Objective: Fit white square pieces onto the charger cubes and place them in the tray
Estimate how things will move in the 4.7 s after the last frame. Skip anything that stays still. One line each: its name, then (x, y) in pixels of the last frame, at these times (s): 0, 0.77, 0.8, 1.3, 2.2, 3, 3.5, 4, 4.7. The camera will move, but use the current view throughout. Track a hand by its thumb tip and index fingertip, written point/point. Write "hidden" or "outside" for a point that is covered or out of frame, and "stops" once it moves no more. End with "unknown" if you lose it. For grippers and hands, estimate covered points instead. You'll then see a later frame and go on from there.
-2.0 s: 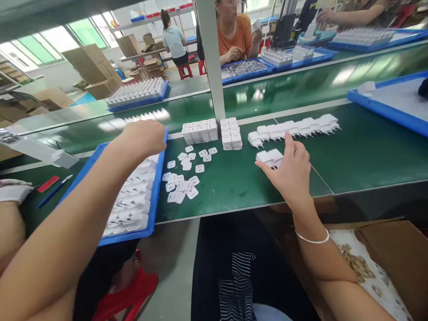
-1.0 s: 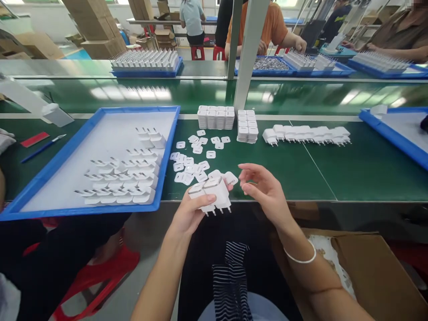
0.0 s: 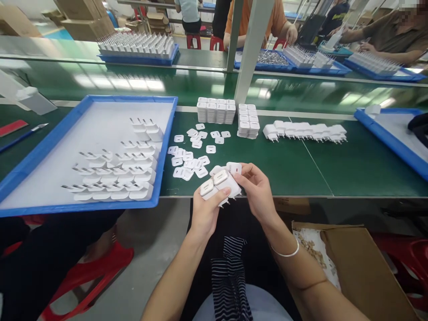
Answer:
pair of white charger cubes: (218, 186) (223, 197) (223, 198) (224, 198) (224, 200) (215, 201) (225, 201) stops
white square cover piece: (234, 169) (234, 189) (234, 190) (233, 190) (231, 191) (225, 198) (234, 197) hidden hidden
white square cover piece: (216, 169) hidden hidden hidden hidden (222, 183) (233, 172) (224, 198) (222, 201)
left hand: (230, 186)/(226, 173) (231, 197)/(232, 177) (231, 198)/(232, 177) (232, 199)/(235, 180) (231, 199)/(235, 182) (230, 216)/(228, 193) (234, 209)/(237, 192) (238, 199)/(236, 179) (233, 199)/(237, 184)
right hand: (235, 174)/(241, 178) (235, 190)/(239, 186) (234, 190)/(238, 186) (232, 190)/(238, 187) (230, 192)/(243, 183) (229, 187)/(220, 178) (239, 173)/(235, 176) (228, 203)/(223, 190) (222, 205)/(222, 193)

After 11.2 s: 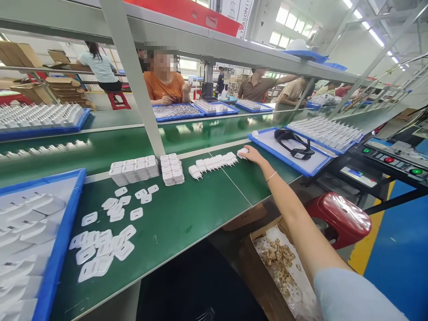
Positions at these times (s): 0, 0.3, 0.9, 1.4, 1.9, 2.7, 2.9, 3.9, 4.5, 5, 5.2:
white charger cube: hidden hidden hidden hidden (220, 158) (226, 151) (229, 153) (159, 280) (151, 278) (145, 290) (144, 292)
white square cover piece: (243, 152) (243, 152) (241, 152) (242, 151) (242, 151) (239, 152) (233, 159) (181, 229) (192, 238) (163, 277) (156, 285)
right hand: (240, 151)/(241, 147) (238, 151)/(242, 145) (236, 156)/(241, 147) (237, 157)/(242, 147) (238, 157)/(243, 147) (240, 146)/(243, 143) (240, 151)/(235, 149) (186, 235)/(177, 221) (184, 247)/(190, 249) (163, 284)/(161, 269) (156, 293)/(154, 281)

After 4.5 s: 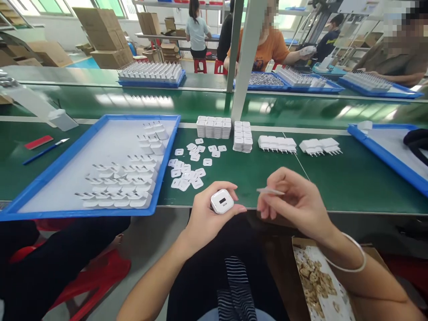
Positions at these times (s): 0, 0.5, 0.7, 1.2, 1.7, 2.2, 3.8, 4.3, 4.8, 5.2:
white charger cube: (222, 202) (224, 206) (224, 206) (225, 208) (224, 210) (221, 208) (137, 158) hidden hidden hidden
white square cover piece: (270, 191) (242, 204) (235, 207) (235, 208) (232, 210) (225, 208) hidden hidden hidden hidden
left hand: (246, 212)/(238, 191) (235, 224)/(230, 198) (235, 225)/(233, 198) (236, 228)/(233, 201) (234, 233)/(232, 204) (232, 233)/(230, 202) (146, 159)/(135, 164) unknown
right hand: (259, 194)/(264, 198) (243, 209)/(239, 198) (237, 212)/(232, 204) (236, 214)/(230, 204) (232, 215)/(236, 195) (230, 215)/(236, 195) (262, 177)/(259, 175) (263, 176)/(260, 174) (264, 174)/(263, 172) (264, 163)/(264, 163)

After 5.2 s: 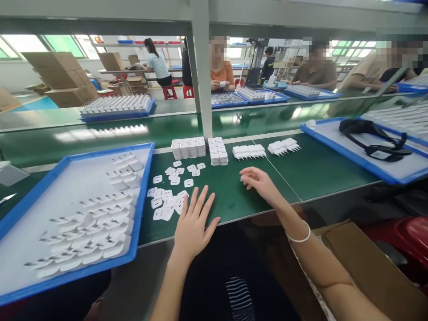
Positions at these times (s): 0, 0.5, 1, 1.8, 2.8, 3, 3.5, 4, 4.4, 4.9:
pair of white charger cubes: (257, 151) (257, 150) (254, 161) (213, 209) (248, 161) (245, 161) (249, 167) stops
pair of white charger cubes: (241, 152) (241, 152) (241, 152) (241, 152) (241, 152) (241, 152) (241, 152) (242, 146) (246, 133) (179, 224)
left hand: (216, 216)/(213, 194) (215, 216)/(211, 197) (216, 213)/(207, 189) (226, 224)/(214, 197) (231, 214)/(228, 199) (232, 215)/(228, 199) (233, 216)/(230, 201) (234, 217)/(230, 201) (231, 211)/(221, 191) (206, 219)/(194, 199)
right hand: (241, 174)/(242, 173) (253, 149)/(259, 140) (246, 169)/(265, 144) (209, 229)/(226, 198) (246, 160)/(256, 147) (239, 161)/(249, 151) (237, 158)/(252, 146) (239, 151)/(248, 144) (243, 142)/(258, 119) (200, 241)/(200, 206)

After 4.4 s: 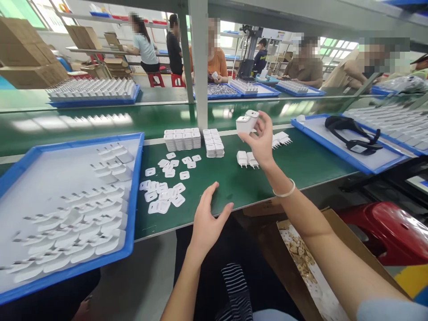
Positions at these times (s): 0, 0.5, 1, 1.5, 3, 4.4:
pair of white charger cubes: (247, 122) (183, 215) (161, 245) (152, 211) (168, 206) (170, 208)
white square cover piece: (185, 175) (185, 175) (186, 179) (183, 175) (180, 199) (182, 204)
left hand: (229, 202)/(219, 183) (206, 210)/(192, 191) (189, 238)/(179, 217) (183, 209)/(173, 194) (190, 210)/(184, 194) (190, 213)/(186, 195)
right hand: (240, 134)/(256, 111) (200, 232)/(202, 197) (187, 183)/(187, 177) (183, 178)/(182, 174) (183, 202)/(176, 193) (183, 208)/(182, 197)

